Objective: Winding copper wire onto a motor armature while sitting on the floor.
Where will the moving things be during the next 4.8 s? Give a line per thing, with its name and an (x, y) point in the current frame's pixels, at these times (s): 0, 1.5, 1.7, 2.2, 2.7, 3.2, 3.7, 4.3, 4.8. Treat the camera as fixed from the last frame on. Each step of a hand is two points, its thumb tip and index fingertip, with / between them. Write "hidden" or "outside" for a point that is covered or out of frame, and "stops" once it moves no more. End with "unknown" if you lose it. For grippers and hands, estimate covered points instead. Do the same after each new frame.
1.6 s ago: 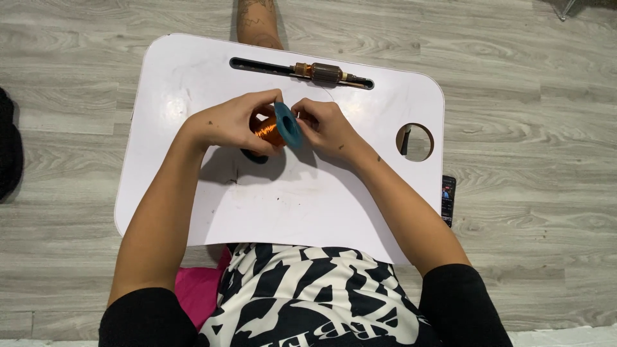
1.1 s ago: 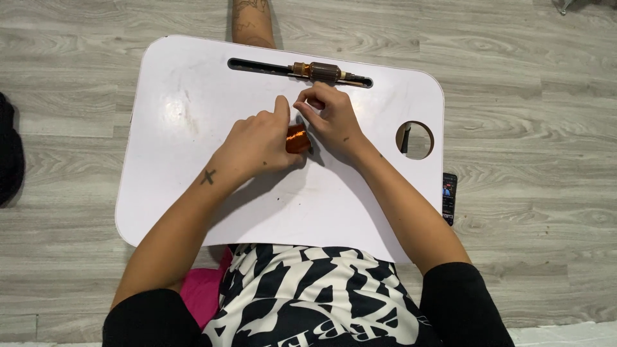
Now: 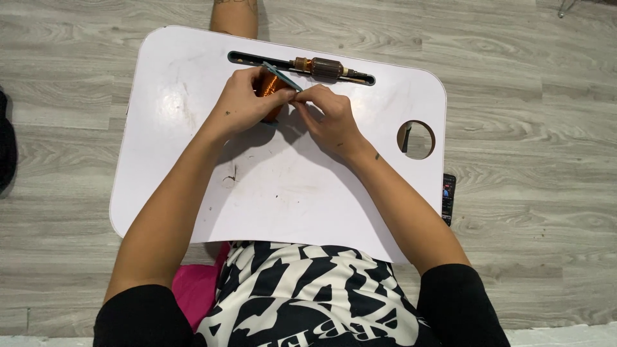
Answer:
teal spool of copper wire: (274, 90) (217, 57) (208, 54) (199, 51) (184, 45) (173, 42) (165, 41) (155, 38) (122, 43)
motor armature: (327, 68) (318, 80) (321, 79) (332, 68) (336, 92) (351, 79) (358, 94) (394, 68) (382, 81)
left hand: (291, 99)/(280, 87) (239, 51)/(222, 47) (233, 47)/(213, 39) (223, 43)/(203, 37) (209, 35)/(192, 34) (200, 29)/(181, 29) (189, 26)/(174, 29) (179, 23)/(159, 22) (149, 31)/(125, 28)
right hand: (295, 101)/(292, 99) (323, 93)/(316, 69) (325, 92)/(320, 69) (340, 79)/(336, 56) (315, 101)/(336, 86) (338, 85)/(350, 76) (347, 104)/(349, 85) (380, 70)/(382, 62) (370, 88)/(378, 72)

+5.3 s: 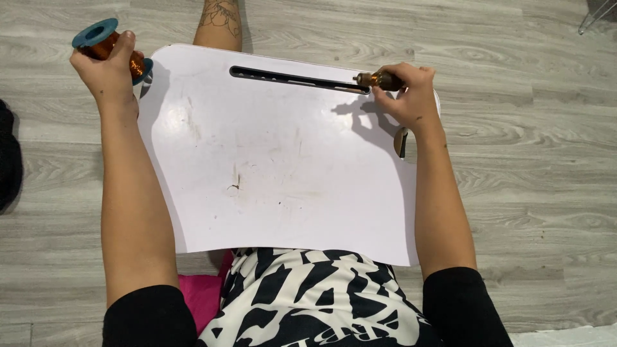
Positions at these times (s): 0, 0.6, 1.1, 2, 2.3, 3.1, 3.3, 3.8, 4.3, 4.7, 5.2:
teal spool of copper wire: (110, 50) (104, 49) (90, 48) (105, 50) (110, 51) (156, 58) (211, 74) (265, 103) (288, 128) (298, 144) (299, 131)
motor armature: (389, 82) (405, 68) (402, 82) (423, 67) (406, 72) (349, 85) (353, 82) stops
left hand: (128, 34)/(100, 36) (120, 32)/(96, 32) (105, 32)/(76, 36) (129, 33)/(103, 35) (135, 38)/(95, 38) (186, 52)/(142, 42) (240, 73)/(222, 66) (289, 118)/(275, 99) (304, 150)/(297, 110) (301, 166)/(299, 122) (310, 148)/(298, 109)
right hand: (373, 88)/(376, 75) (393, 68)/(399, 60) (387, 95)/(393, 78) (409, 68)/(420, 61) (389, 74)/(402, 61) (342, 96)/(341, 70) (307, 112)/(300, 89) (304, 119)/(291, 120) (311, 116)/(302, 118) (317, 109)/(317, 108) (311, 121)/(307, 116)

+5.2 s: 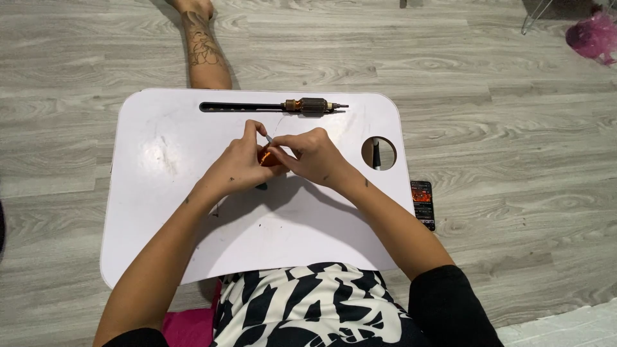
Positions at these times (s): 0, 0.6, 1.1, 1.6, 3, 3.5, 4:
teal spool of copper wire: (267, 158) (255, 143) (247, 141) (253, 145) (251, 164) (256, 156) (235, 135)
left hand: (279, 172)/(264, 138) (276, 151)/(262, 137) (251, 127)/(259, 123) (261, 146)/(256, 110) (269, 168)/(267, 143) (231, 146)/(252, 132) (239, 120)/(225, 111)
right hand: (276, 147)/(272, 143) (278, 143)/(275, 142) (280, 134)/(278, 135) (281, 133)/(279, 134) (272, 146)/(270, 145) (266, 144)/(265, 150) (256, 164)/(251, 163)

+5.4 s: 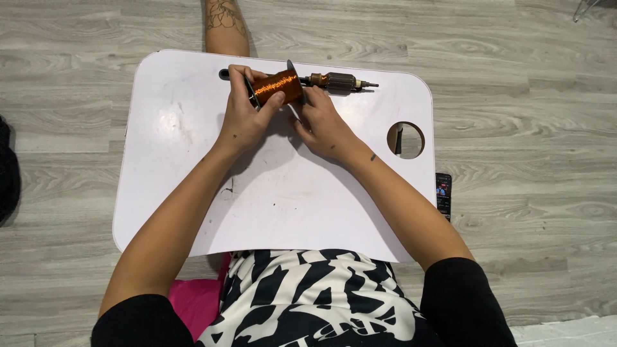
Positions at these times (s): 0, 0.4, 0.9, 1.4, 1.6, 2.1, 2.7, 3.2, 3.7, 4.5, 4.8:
teal spool of copper wire: (276, 89) (277, 84) (279, 86) (281, 86) (281, 89) (275, 86) (231, 63) (236, 68) (225, 62) (197, 54) (192, 55)
motor armature: (339, 81) (339, 81) (339, 81) (339, 81) (340, 81) (345, 68) (328, 87) (343, 64) (347, 73) (347, 90) (340, 89)
left hand: (285, 92)/(256, 80) (282, 91)/(259, 76) (286, 100)/(266, 82) (289, 108)/(274, 99) (291, 110)/(280, 106) (290, 101)/(272, 89) (264, 68)/(244, 54) (266, 72)/(247, 67) (257, 62)/(236, 55) (229, 46)/(205, 43) (223, 47)/(198, 45)
right hand: (293, 121)/(300, 122) (294, 118)/(293, 110) (293, 118)/(292, 109) (297, 116)/(295, 108) (328, 92)/(322, 78) (341, 77)/(342, 60) (322, 94)/(321, 77) (344, 70)/(340, 46) (346, 70)/(345, 73) (331, 99)/(331, 84) (336, 101)/(335, 76)

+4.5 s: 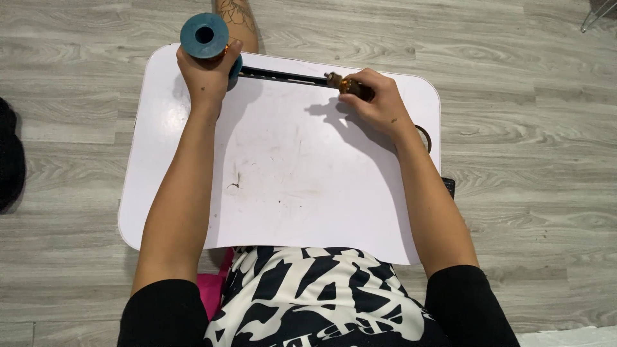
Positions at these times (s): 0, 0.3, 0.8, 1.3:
teal spool of copper wire: (209, 48) (204, 49) (205, 51) (195, 46)
motor armature: (359, 90) (352, 89) (361, 78) (376, 78)
left hand: (242, 41)/(218, 38) (236, 42)/(211, 39) (236, 43)/(212, 42) (227, 39)/(204, 39)
right hand: (341, 98)/(342, 84) (346, 101)/(346, 76) (355, 87)/(363, 70) (361, 86)/(380, 67)

